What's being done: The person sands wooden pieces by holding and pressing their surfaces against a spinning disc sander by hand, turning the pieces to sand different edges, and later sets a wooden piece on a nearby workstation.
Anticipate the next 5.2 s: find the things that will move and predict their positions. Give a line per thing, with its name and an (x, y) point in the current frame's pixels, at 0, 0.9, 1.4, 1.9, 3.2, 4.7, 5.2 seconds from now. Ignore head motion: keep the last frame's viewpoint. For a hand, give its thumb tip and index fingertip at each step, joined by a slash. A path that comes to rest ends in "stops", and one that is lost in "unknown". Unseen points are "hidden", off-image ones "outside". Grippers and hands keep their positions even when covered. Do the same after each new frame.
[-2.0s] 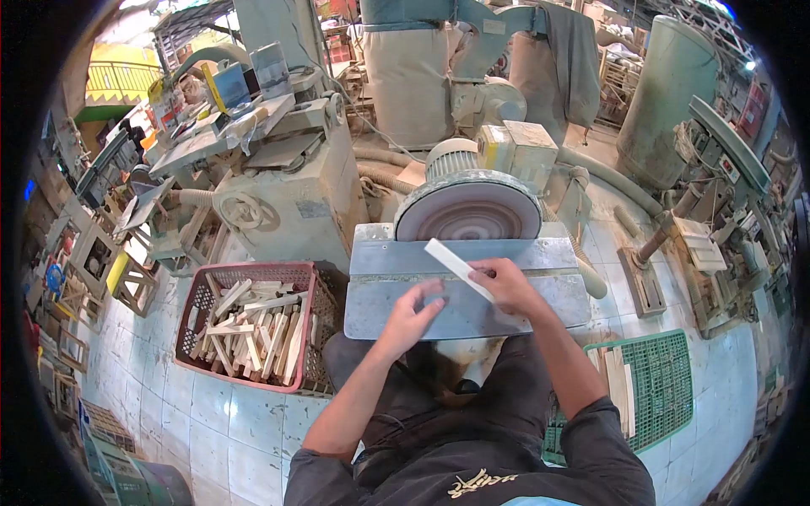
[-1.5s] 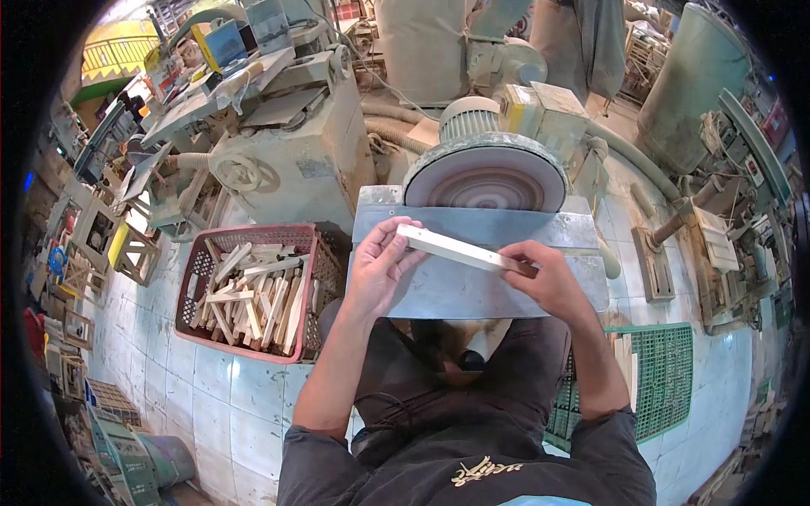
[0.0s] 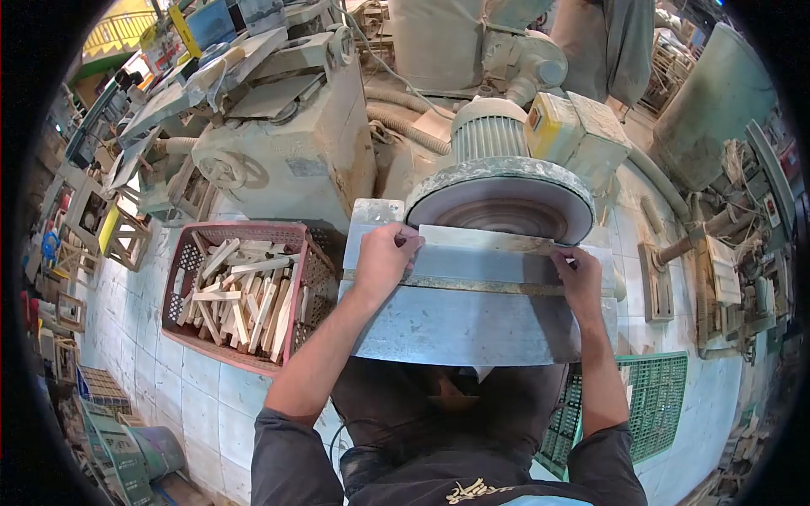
pale wooden stick: (486, 240) (436, 234) (400, 239) (454, 306) (462, 346) (412, 270) (411, 268)
left hand: (420, 239)/(417, 241) (366, 233)/(365, 230) (325, 238)/(325, 230) (361, 318)/(340, 289) (430, 373)/(424, 350) (420, 279)/(424, 251) (420, 278)/(423, 250)
right hand: (556, 253)/(557, 250) (509, 244)/(512, 241) (471, 252)/(472, 253) (543, 329)/(559, 303) (522, 332)/(522, 306) unknown

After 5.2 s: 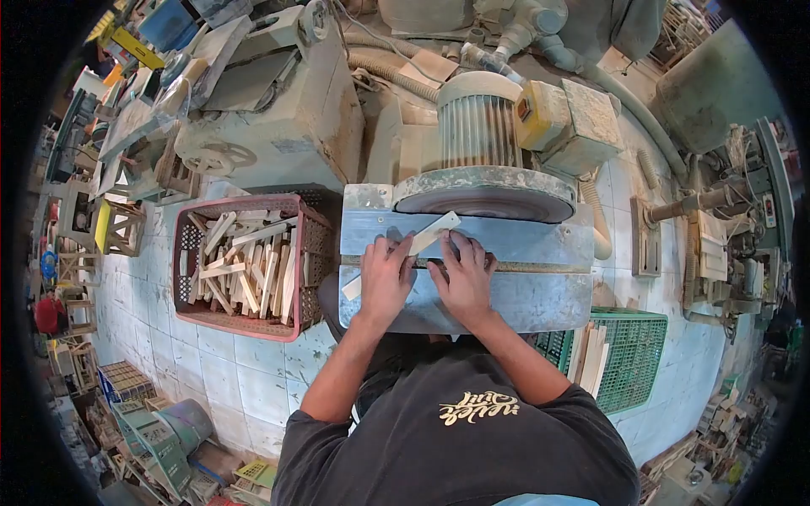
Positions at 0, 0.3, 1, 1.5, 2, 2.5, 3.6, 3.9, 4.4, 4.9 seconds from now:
pale wooden stick: (401, 253) (401, 253) (418, 263) (490, 276) (490, 262) (490, 262) (490, 262) (469, 288) (414, 235) (422, 253)
left hand: (409, 262)/(411, 237) (409, 262)/(411, 236) (417, 269)/(420, 248) (446, 287)/(455, 255) (449, 271)/(456, 238) (450, 272)/(456, 236) (451, 269)/(456, 235) (461, 292)/(457, 256) (396, 252)/(399, 229) (410, 273)/(410, 254)
right hand: (431, 267)/(446, 236) (431, 267)/(445, 234) (435, 268)/(450, 238) (467, 268)/(469, 248) (469, 250)/(473, 230) (469, 249)/(473, 228) (469, 248)/(472, 227) (470, 261)/(476, 239) (455, 257)/(466, 233) (458, 257)/(466, 236)

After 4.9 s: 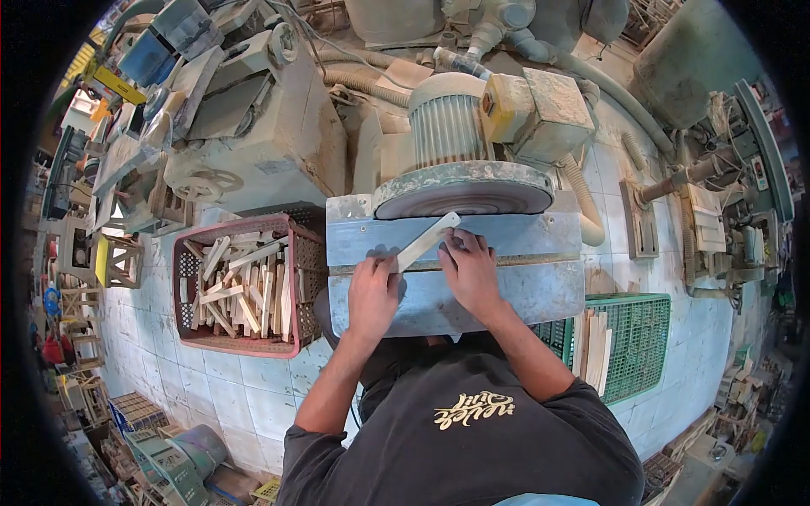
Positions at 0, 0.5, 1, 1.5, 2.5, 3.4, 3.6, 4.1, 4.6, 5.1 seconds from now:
pale wooden stick: (405, 257) (428, 269) (415, 264) (393, 241) (435, 275) (466, 275) (464, 278) (466, 271) (479, 265) (488, 255)
left hand: (395, 277)/(393, 259) (425, 296)/(415, 285) (409, 287)/(405, 273) (378, 257)/(382, 238) (436, 298)/(425, 288) (436, 270)/(446, 238) (435, 266)/(447, 236) (437, 264)/(445, 231) (442, 268)/(447, 232) (446, 270)/(449, 233)
right hand: (441, 257)/(448, 236) (450, 256)/(454, 237) (445, 257)/(450, 236) (437, 254)/(442, 234) (448, 252)/(457, 232) (456, 272)/(469, 233) (454, 282)/(469, 249) (461, 276)/(471, 241) (474, 272)/(476, 238) (483, 266)/(484, 239)

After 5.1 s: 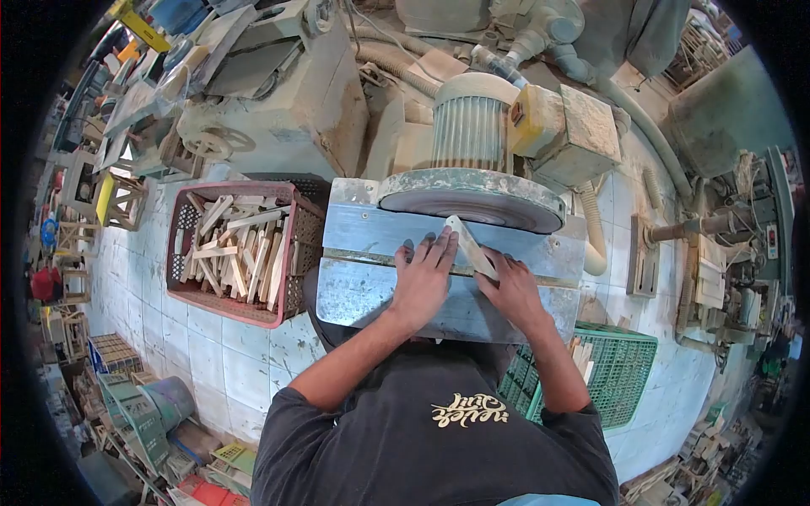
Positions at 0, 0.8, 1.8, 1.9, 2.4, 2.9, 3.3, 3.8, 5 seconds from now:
pale wooden stick: (486, 267) (500, 259) (449, 282) (447, 284) (398, 271) (389, 223) (393, 261) (433, 273) (502, 250)
left hand: (442, 274)/(451, 237) (447, 271)/(455, 235) (435, 259)/(443, 230) (434, 265)/(441, 236) (387, 290)/(391, 265) (359, 232)/(360, 213) (376, 282)/(375, 260) (424, 317)/(415, 299) (443, 269)/(457, 237)
right hand: (479, 277)/(486, 250) (493, 268)/(510, 261) (437, 282)/(458, 281) (436, 286)/(456, 287) (447, 278)/(460, 259) (428, 259)/(441, 234) (432, 261)/(445, 240) (425, 262)/(452, 240) (489, 251)/(501, 238)

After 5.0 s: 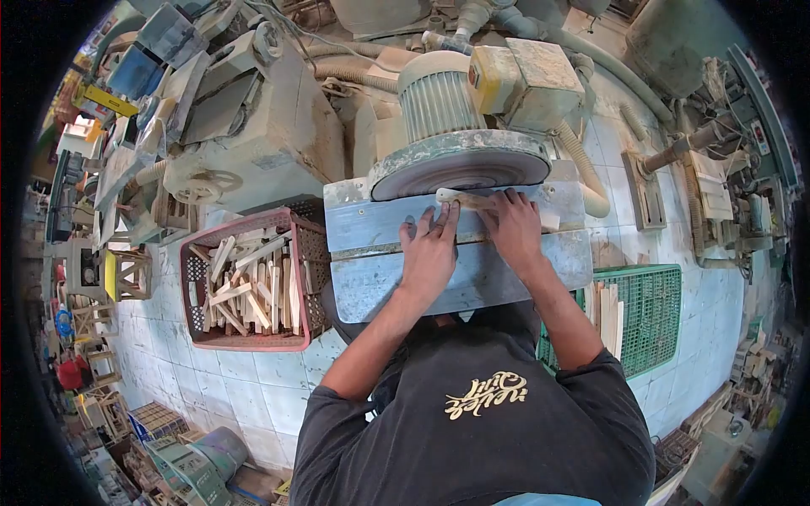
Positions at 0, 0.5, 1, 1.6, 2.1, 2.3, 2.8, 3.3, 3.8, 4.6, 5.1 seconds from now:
pale wooden stick: (499, 207) (446, 253) (405, 235) (450, 254) (492, 237) (493, 227) (471, 282) (494, 239) (503, 207) (461, 250) (434, 254)
left hand: (448, 241)/(452, 207) (442, 264)/(437, 229) (391, 256)/(389, 234) (452, 282)/(439, 271) (454, 277)/(447, 265) (453, 277)/(446, 264) (437, 266)/(447, 233) (439, 243)/(416, 214) (477, 249)/(469, 211) (450, 247)/(443, 214) (421, 278)/(406, 246)
right hand: (487, 212)/(494, 196) (445, 238)/(451, 213) (436, 228)/(438, 207) (441, 241)/(449, 208) (473, 232)/(457, 200) (480, 229)/(459, 202) (481, 270)/(456, 253) (493, 251)/(493, 228) (506, 218)/(496, 204) (454, 254)/(457, 222) (439, 240)/(443, 224)

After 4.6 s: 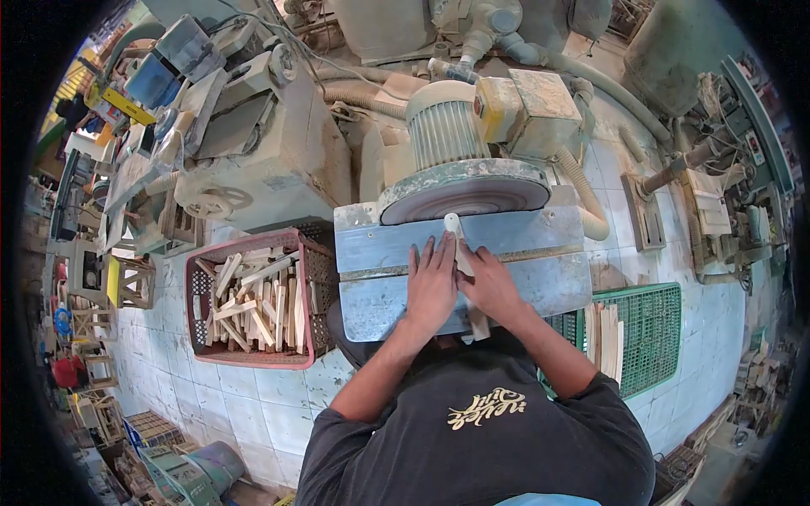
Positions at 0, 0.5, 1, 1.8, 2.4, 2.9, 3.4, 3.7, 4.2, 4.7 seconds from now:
pale wooden stick: (466, 273) (439, 276) (392, 236) (457, 279) (420, 306) (276, 310) (290, 330) (290, 330) hidden hidden
left hand: (455, 270)/(449, 238) (427, 299)/(413, 268) (367, 256)/(365, 236) (452, 318)/(435, 305) (402, 335)/(388, 311) (253, 344)/(258, 338) (311, 322)/(296, 319) (386, 317)/(363, 300) (388, 308)/(382, 289) (422, 326)/(408, 306)
right hand: (459, 276)/(462, 246) (445, 263)/(448, 248) (425, 256)/(427, 232) (453, 264)/(462, 235) (452, 301)/(447, 282) (453, 308)/(446, 294) (453, 308)/(447, 295) (454, 306)/(449, 293) (452, 321)/(451, 311) (574, 336)/(574, 331)

